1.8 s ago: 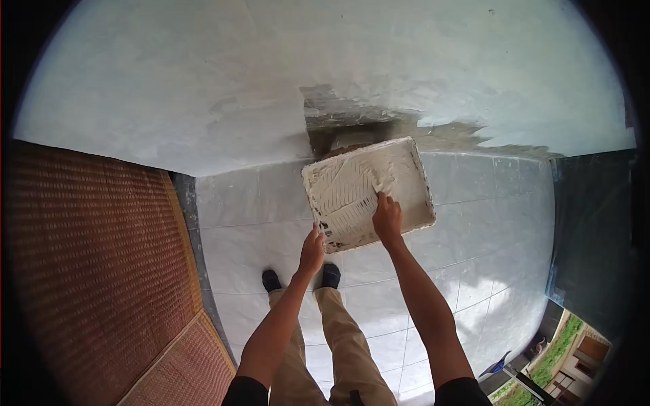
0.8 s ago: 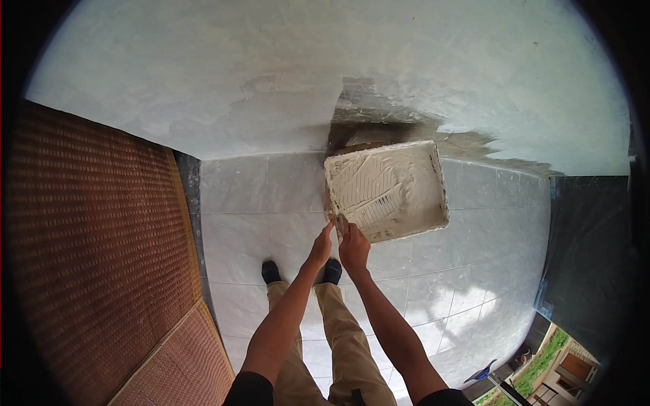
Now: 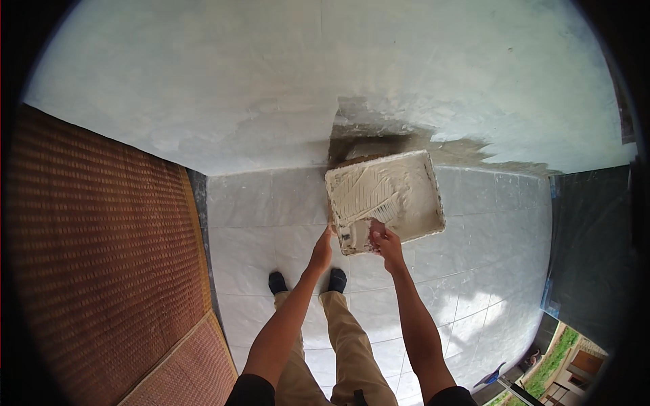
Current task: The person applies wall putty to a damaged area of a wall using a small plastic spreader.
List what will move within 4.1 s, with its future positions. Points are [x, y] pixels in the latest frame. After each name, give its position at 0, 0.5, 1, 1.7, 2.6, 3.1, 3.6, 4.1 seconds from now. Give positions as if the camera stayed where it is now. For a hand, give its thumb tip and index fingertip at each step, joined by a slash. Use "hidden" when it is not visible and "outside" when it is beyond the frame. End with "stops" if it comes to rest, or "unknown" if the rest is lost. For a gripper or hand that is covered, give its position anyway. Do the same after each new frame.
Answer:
small red plastic putty spreader: [368, 233] [401, 191] hidden hidden hidden hidden hidden hidden
left hand: [327, 235]/[329, 226] [282, 168]/[289, 149] unknown
right hand: [371, 233]/[370, 229] [413, 203]/[402, 183] unknown

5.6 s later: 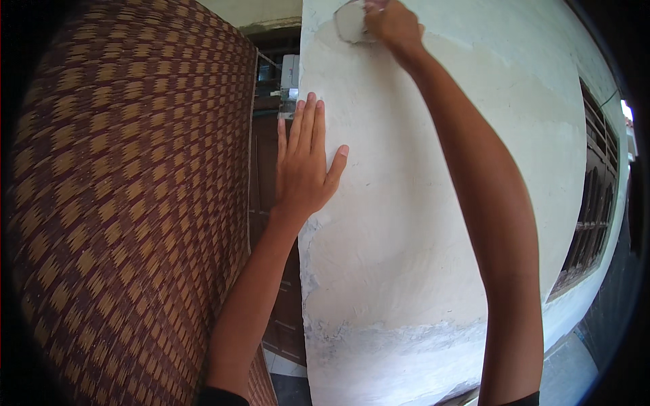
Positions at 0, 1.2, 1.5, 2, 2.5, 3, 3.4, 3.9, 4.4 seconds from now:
small red plastic putty spreader: [359, 20] [431, 36] [416, 42] [424, 39] [408, 35] [402, 28] [365, 35] [349, 30] [409, 43]
right hand: [371, 6]/[379, 9] [440, 25]/[451, 34] [425, 31]/[440, 38] [433, 28]/[444, 39] [424, 28]/[430, 33] [416, 17]/[425, 23] [378, 22]/[393, 25] [364, 16]/[374, 17] [426, 35]/[437, 39]

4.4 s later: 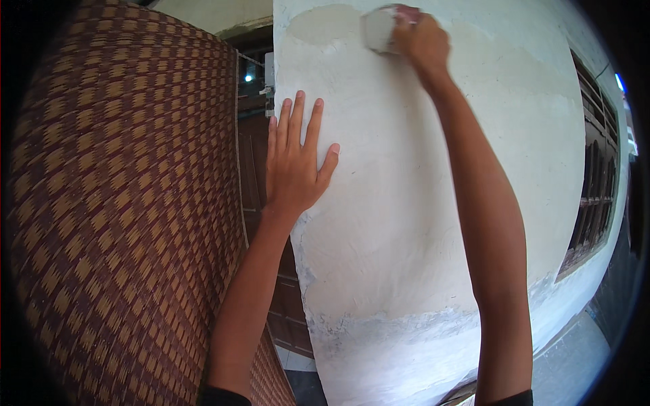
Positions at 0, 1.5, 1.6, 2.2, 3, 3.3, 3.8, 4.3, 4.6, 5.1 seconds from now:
small red plastic putty spreader: [387, 27] [501, 155] [502, 165] [501, 317] [501, 398] [497, 401] [477, 396] outside outside [480, 402]
right hand: [402, 17]/[415, 20] [520, 144]/[509, 143] [522, 156]/[511, 154] [512, 309]/[505, 304] [506, 395]/[506, 392] [499, 399]/[501, 397] [483, 396]/[479, 395] outside outside [483, 405]/[478, 403]

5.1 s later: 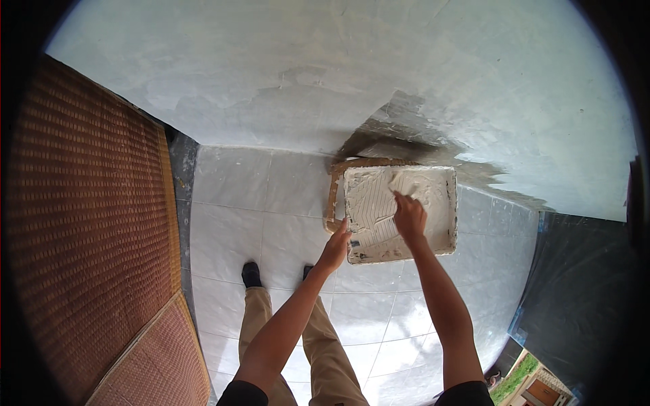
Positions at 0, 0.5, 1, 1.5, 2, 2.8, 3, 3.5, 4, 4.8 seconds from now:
small red plastic putty spreader: [397, 193] [361, 244] [366, 228] [365, 241] [366, 242] [366, 244] [376, 241] [481, 192] hidden hidden
right hand: [399, 203]/[395, 194] [365, 242]/[366, 241] [373, 227]/[377, 229] [372, 239]/[373, 238] [372, 238]/[376, 240] [374, 238]/[372, 238] [384, 235]/[380, 235] [494, 204]/[485, 177] unknown

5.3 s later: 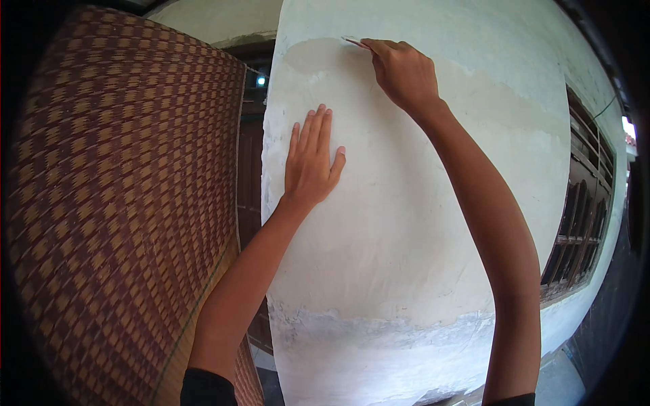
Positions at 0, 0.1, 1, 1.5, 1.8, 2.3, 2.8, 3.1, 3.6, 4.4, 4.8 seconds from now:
small red plastic putty spreader: [356, 43] [352, 40] [355, 62] [352, 76] [362, 96] [388, 43] [371, 43] [406, 42] [447, 51] [359, 49] [432, 44]
right hand: [379, 55]/[368, 45] [373, 52]/[363, 43] [379, 71]/[368, 66] [380, 86]/[369, 81] [386, 108]/[375, 100] [392, 32]/[403, 37] [383, 27]/[391, 31] [414, 28]/[416, 35] [457, 43]/[462, 52] [372, 28]/[378, 30] [451, 39]/[450, 45]

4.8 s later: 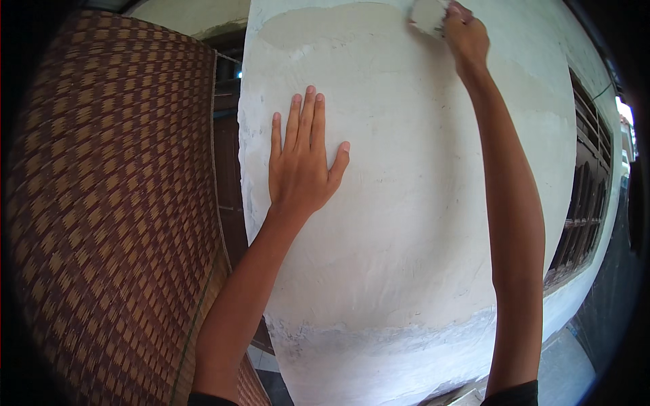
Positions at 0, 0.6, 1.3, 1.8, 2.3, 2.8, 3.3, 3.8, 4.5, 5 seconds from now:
small red plastic putty spreader: [435, 16] [442, 24] [458, 36] [403, 33] [374, 34] [366, 20] [429, 19] [440, 33] [414, 31] [417, 33]
right hand: [458, 11]/[455, 18] [456, 15]/[465, 31] [466, 27]/[472, 37] [420, 20]/[424, 28] [393, 18]/[398, 21] outside/[391, 3] [451, 6]/[445, 11] [455, 21]/[453, 27] [429, 20]/[434, 31] [430, 23]/[429, 32]

